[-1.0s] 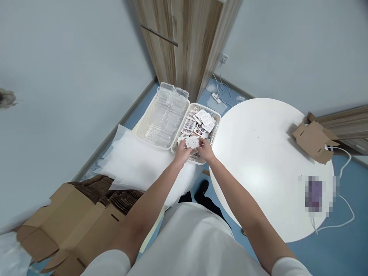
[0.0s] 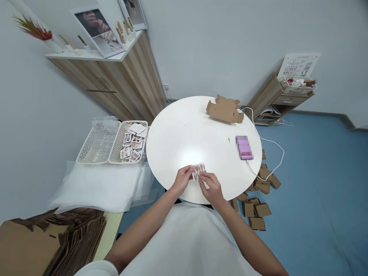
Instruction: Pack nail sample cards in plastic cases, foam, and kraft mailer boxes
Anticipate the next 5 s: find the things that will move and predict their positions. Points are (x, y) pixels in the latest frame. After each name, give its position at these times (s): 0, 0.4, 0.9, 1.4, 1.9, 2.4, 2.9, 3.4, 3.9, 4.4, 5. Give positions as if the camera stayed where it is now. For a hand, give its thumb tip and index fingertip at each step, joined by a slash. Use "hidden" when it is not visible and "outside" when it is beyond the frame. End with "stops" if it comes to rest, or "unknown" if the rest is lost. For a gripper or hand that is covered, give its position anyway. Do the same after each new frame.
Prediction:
nail sample card: (198, 172) (210, 175) (210, 173) (201, 170) (173, 163) (161, 158) (160, 157) (158, 152) stops
left hand: (194, 168)/(198, 170) (206, 169)/(209, 169) (205, 171)/(204, 166) (196, 175)/(194, 165) (168, 170)/(168, 157) (155, 166)/(157, 154) (156, 166)/(156, 155) (155, 162)/(154, 151) (153, 164)/(153, 154) (142, 178)/(141, 173) (99, 195)/(96, 188)
right hand: (202, 181)/(198, 176) (217, 176)/(215, 175) (219, 172)/(217, 171) (208, 172)/(208, 164) (179, 168)/(179, 157) (167, 163)/(166, 154) (163, 164)/(166, 155) (160, 159)/(164, 151) (163, 162)/(166, 155) (164, 171)/(164, 168) (114, 179)/(118, 175)

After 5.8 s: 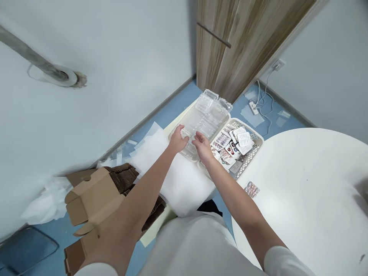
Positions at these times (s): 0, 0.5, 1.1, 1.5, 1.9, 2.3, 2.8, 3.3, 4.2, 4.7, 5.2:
clear hinged plastic case: (189, 135) (188, 136) (192, 194) (220, 269) outside outside outside outside outside outside outside
left hand: (187, 138)/(184, 127) (185, 138)/(185, 127) (181, 195)/(182, 185) (207, 274)/(206, 253) outside outside outside outside outside outside outside
right hand: (193, 142)/(196, 131) (191, 141)/(195, 130) (202, 208)/(206, 189) outside outside outside outside outside outside outside outside

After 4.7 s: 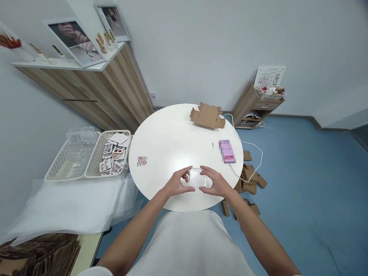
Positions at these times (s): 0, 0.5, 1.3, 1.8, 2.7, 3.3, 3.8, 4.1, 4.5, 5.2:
clear hinged plastic case: (197, 178) (196, 179) (195, 182) (192, 183) (190, 181) (191, 172) stops
left hand: (194, 191)/(194, 167) (194, 192)/(193, 171) (189, 195)/(189, 183) (188, 192)/(187, 184) (184, 197)/(184, 186) (185, 187)/(185, 176) (186, 188)/(184, 176) (181, 188)/(180, 178) (139, 174)/(137, 165) (141, 168)/(142, 158)
right hand: (202, 189)/(200, 175) (199, 189)/(198, 177) (204, 165)/(199, 171) (198, 190)/(199, 180) (195, 195)/(196, 187) (197, 184)/(196, 176) (197, 186)/(197, 176) (197, 185)/(199, 176) (172, 179)/(174, 171) (148, 168)/(150, 158)

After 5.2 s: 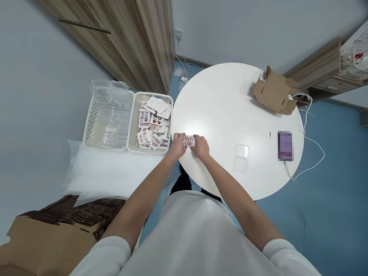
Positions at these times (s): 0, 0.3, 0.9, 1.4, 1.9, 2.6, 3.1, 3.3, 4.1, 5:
nail sample card: (189, 141) (192, 143) (241, 168) (239, 164) (238, 164) (238, 164) (241, 167) (248, 171) (253, 178) (257, 179)
clear hinged plastic case: (241, 161) (241, 161) (241, 161) (241, 161) (241, 161) (241, 161) (244, 164) (251, 168) (255, 175) (258, 179)
left hand: (186, 146)/(186, 135) (190, 149)/(190, 135) (236, 174)/(240, 160) (235, 171)/(238, 157) (235, 172)/(237, 156) (231, 169)/(228, 162) (238, 171)/(234, 164) (244, 174)/(239, 168) (249, 182)/(242, 175) (248, 182)/(242, 175)
right hand: (192, 147)/(194, 136) (197, 151)/(198, 138) (245, 174)/(247, 162) (243, 172)/(244, 160) (243, 172)/(244, 160) (249, 168)/(246, 161) (250, 171)/(247, 164) (257, 175)/(255, 167) (264, 169)/(259, 166) (270, 180)/(266, 175)

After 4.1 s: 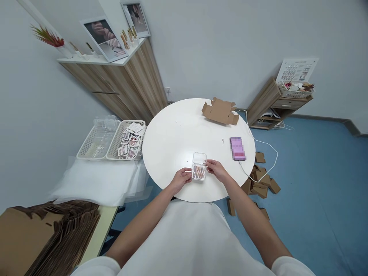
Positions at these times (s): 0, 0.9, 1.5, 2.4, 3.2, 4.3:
nail sample card: (199, 172) (200, 172) (198, 172) (157, 156) (153, 148) (153, 148)
clear hinged plastic case: (199, 169) (200, 171) (197, 171) (157, 156) (153, 148) (153, 148)
left hand: (192, 174)/(192, 171) (193, 174)/(192, 171) (193, 176)/(190, 172) (152, 163)/(152, 157) (147, 159)/(146, 152) (112, 187)/(111, 183)
right hand: (206, 163)/(205, 162) (208, 169)/(207, 167) (206, 169)/(205, 167) (161, 161)/(163, 157) (156, 155)/(160, 148) (114, 187)/(112, 186)

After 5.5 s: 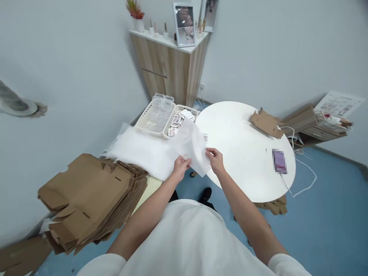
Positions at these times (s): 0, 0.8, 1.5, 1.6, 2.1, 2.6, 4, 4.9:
nail sample card: (206, 139) (206, 139) (206, 139) (206, 139) (206, 139) (206, 139) (226, 153) (239, 172)
clear hinged plastic case: (206, 139) (206, 139) (206, 139) (206, 139) (206, 139) (206, 139) (226, 152) (239, 171)
white foam sheet: (190, 146) (241, 163) (238, 164) stops
left hand: (190, 158)/(190, 156) (231, 161)/(225, 155) (228, 164)/(227, 155) (230, 167)/(230, 159) (230, 170)/(230, 165) (228, 165)/(226, 157) (221, 156)/(222, 150) (234, 176)/(234, 169)
right hand: (207, 153)/(206, 151) (258, 180)/(255, 178) (253, 185)/(252, 178) (253, 184)/(252, 178) (252, 179)/(248, 175) (250, 171)/(248, 166) (232, 161)/(231, 155) (248, 180)/(245, 173)

